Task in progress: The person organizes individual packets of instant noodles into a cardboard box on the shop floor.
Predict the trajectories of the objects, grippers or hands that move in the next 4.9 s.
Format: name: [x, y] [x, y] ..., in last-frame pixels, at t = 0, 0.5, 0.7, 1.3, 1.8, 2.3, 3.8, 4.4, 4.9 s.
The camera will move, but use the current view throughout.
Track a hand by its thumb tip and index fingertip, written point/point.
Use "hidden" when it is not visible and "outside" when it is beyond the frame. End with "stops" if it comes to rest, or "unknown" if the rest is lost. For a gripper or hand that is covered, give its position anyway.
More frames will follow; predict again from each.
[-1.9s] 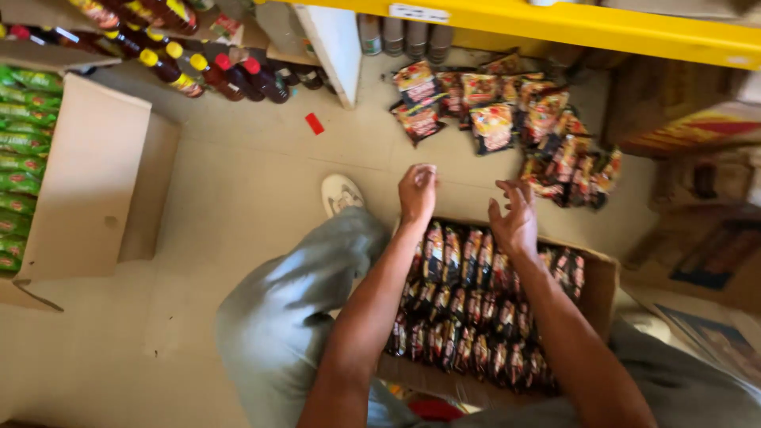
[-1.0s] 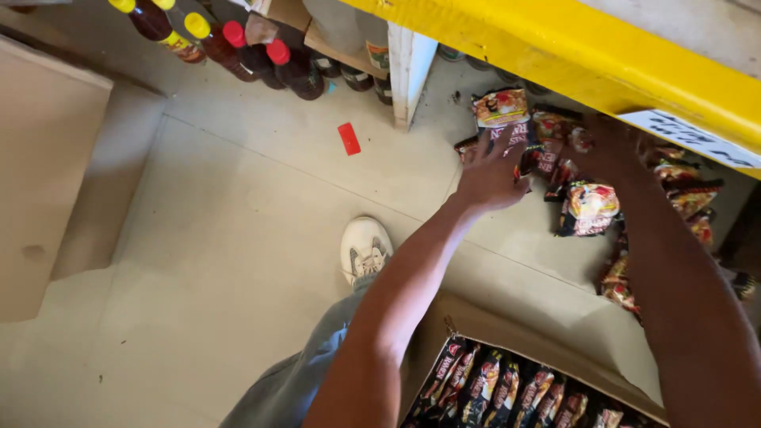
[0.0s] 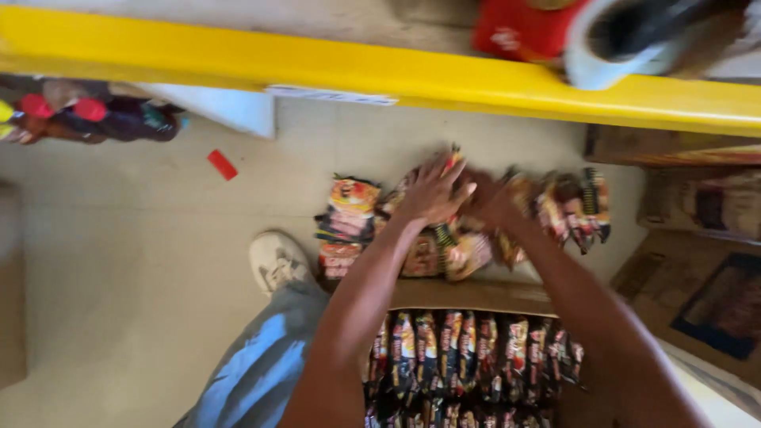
black ramen packet with yellow stripes: [597, 202] [587, 183] [551, 211] [631, 364] outside outside [573, 319] [566, 305] [567, 311]
dark red ramen packet: hidden [544, 217] [526, 226] [525, 220] [523, 213] stops
dark red ramen packet: [398, 200] [411, 180] [412, 174] [392, 172] stops
brown and orange ramen packet: hidden [477, 205] [473, 198] [456, 198] stops
navy and orange ramen packet: hidden [457, 180] [452, 178] [418, 213] stops
brown ramen packet: hidden [522, 247] [510, 237] [507, 243] [503, 250] stops
left hand: [469, 194]/[460, 161] [469, 212]/[454, 183] [460, 210]/[449, 170] [585, 297]/[565, 223] [629, 373]/[614, 318] [585, 390]/[579, 350] [542, 331]/[536, 288] [523, 321]/[531, 293] [533, 330]/[535, 303]
right hand: [457, 207]/[459, 182] [567, 189]/[587, 168] [541, 217]/[551, 192] [634, 264]/[561, 262] [672, 390]/[649, 368] [668, 401]/[662, 372] [549, 313]/[555, 303] [557, 292]/[550, 295] [540, 300]/[542, 296]

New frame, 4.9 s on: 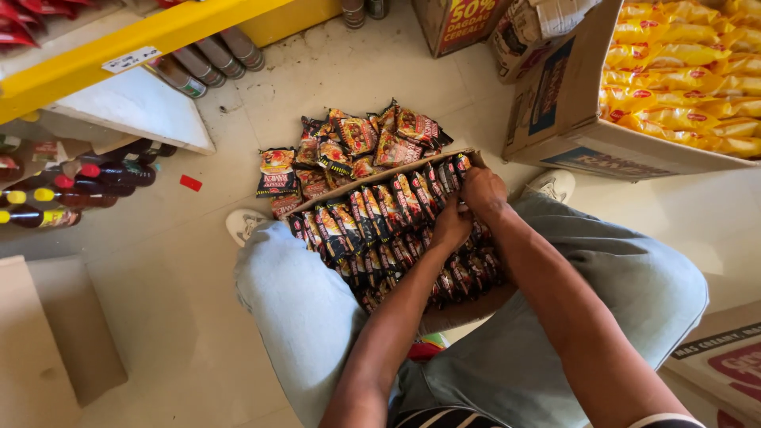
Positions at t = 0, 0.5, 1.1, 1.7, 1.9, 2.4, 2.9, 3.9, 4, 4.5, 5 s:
dark red ramen packet: [419, 127] [419, 127] [399, 134] [373, 132] [357, 141] [339, 236] [339, 299] [326, 290] [323, 287] [317, 284] [307, 289]
left hand: [469, 211]/[465, 192] [456, 202]/[457, 195] [388, 167]/[383, 160] [390, 159]/[358, 134] [380, 165]/[355, 143] [361, 239]/[344, 229] [359, 307]/[354, 306] [342, 294]/[332, 292] [334, 287]/[330, 287] [331, 275]/[305, 271] [329, 279]/[308, 279]
right hand: [468, 188]/[471, 186] [464, 165]/[464, 156] [408, 150]/[417, 132] [384, 128]/[393, 129] [366, 137]/[372, 136] [349, 239]/[350, 218] [349, 300]/[355, 296] [347, 299]/[347, 275] [342, 295]/[341, 270] [335, 272]/[339, 264] [345, 283]/[348, 266]

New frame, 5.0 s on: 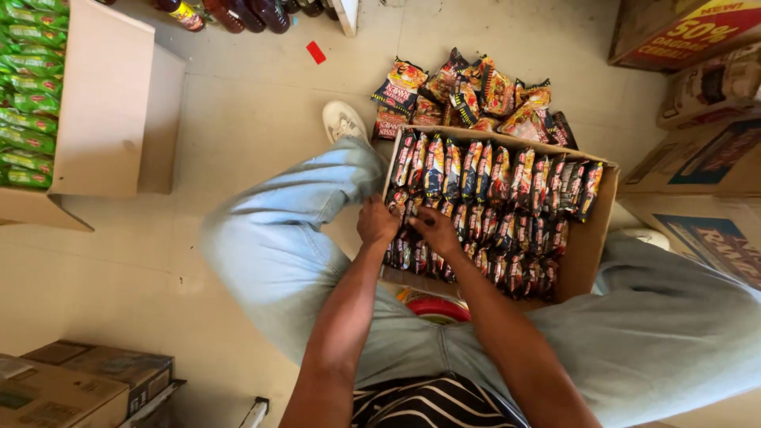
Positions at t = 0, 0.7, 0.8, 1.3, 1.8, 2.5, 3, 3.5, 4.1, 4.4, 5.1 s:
navy and orange ramen packet: [401, 84] [401, 84] [401, 84] [410, 115] [418, 106] [452, 140] [435, 231] [420, 227] [416, 216] [412, 219] [406, 230]
dark red ramen packet: [397, 204] [394, 205] [394, 205] [394, 205] [394, 205] hidden hidden [405, 213] [402, 213] [399, 218] [389, 231]
left hand: [399, 210]/[380, 200] [401, 140]/[376, 129] [395, 131]/[374, 123] [403, 131]/[385, 125] [416, 117]/[409, 116] [446, 171]/[437, 147] [410, 217]/[389, 206] [402, 232]/[384, 206] [416, 238]/[386, 211] [408, 238]/[381, 211] [399, 174]/[378, 174]
right hand: [409, 222]/[417, 210] [445, 179]/[439, 178] [451, 155]/[445, 158] [416, 134]/[419, 131] [426, 123]/[428, 120] [443, 164]/[450, 138] [442, 237]/[442, 218] [415, 230]/[417, 221] [410, 222]/[425, 222] [410, 225]/[418, 220] [437, 192]/[433, 194]

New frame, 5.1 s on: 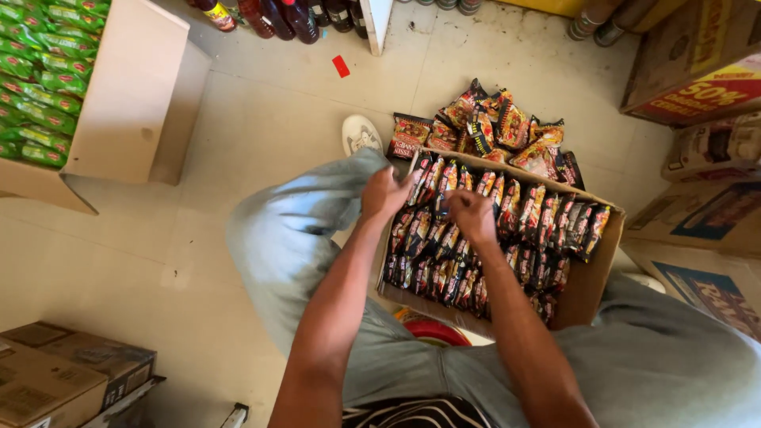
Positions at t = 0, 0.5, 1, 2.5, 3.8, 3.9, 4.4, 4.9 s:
brown ramen packet: [409, 136] [402, 133] [409, 143] [491, 193] [442, 221] [441, 222] stops
left hand: [415, 176]/[393, 174] [397, 137]/[393, 142] [413, 153]/[401, 157] [478, 207]/[477, 171] [421, 233]/[395, 191] [423, 234]/[395, 191] [422, 239]/[390, 188] [436, 215]/[392, 190]
right hand: [450, 197]/[445, 199] [447, 125]/[447, 122] [415, 159]/[414, 163] [485, 194]/[482, 179] [433, 217]/[443, 217] [433, 217]/[446, 218] [429, 227]/[447, 218] [447, 218]/[452, 221]

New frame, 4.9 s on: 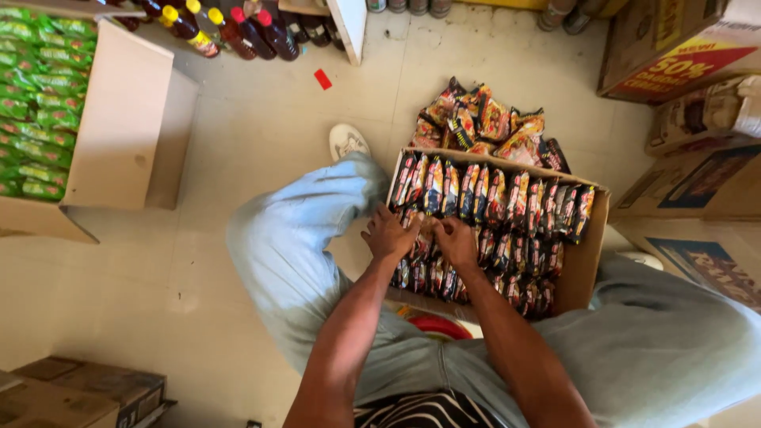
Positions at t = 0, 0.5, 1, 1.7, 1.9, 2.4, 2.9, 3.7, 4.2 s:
dark red ramen packet: [442, 103] [442, 103] [444, 112] [444, 125] [420, 126] [445, 115] [480, 154] [448, 240] [440, 230]
brown ramen packet: [426, 133] [426, 133] [424, 154] [420, 141] [426, 134] stops
left hand: [422, 220]/[377, 201] [408, 150]/[389, 137] [414, 150]/[412, 148] [411, 158]/[412, 159] [425, 139]/[416, 150] [440, 129]/[435, 127] [479, 176]/[476, 149] [428, 233]/[417, 233] [418, 240]/[414, 242]
right hand: [433, 222]/[439, 224] [487, 166]/[481, 172] [439, 140]/[440, 122] [442, 150]/[439, 148] [438, 148]/[431, 143] [447, 156]/[438, 147] [485, 174]/[493, 153] [455, 254]/[452, 235] [434, 238]/[440, 229]

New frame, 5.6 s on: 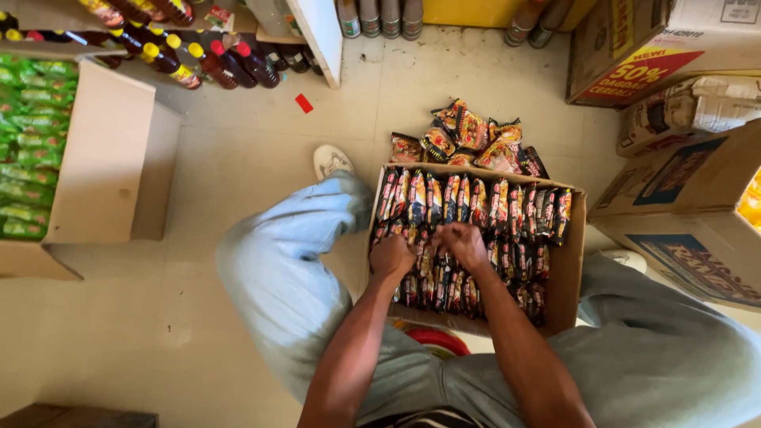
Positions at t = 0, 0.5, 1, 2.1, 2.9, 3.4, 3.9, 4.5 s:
brown and orange ramen packet: [472, 130] [472, 130] [468, 146] [465, 158] [474, 230] [452, 254] [444, 246] [440, 253]
navy and yellow ramen packet: [449, 115] [449, 115] [449, 115] [455, 126] [464, 124] stops
left hand: [420, 248]/[406, 247] [435, 187]/[434, 194] [461, 166]/[449, 162] [469, 155]/[437, 134] [467, 248]/[448, 227] [450, 271]/[441, 254] [434, 265]/[427, 250] [437, 263]/[424, 255]
right hand: [440, 228]/[436, 235] [481, 184]/[478, 187] [466, 177]/[489, 141] [481, 146]/[490, 162] [484, 237]/[483, 221] [461, 258]/[455, 251] [438, 258]/[447, 244] [437, 259]/[447, 253]

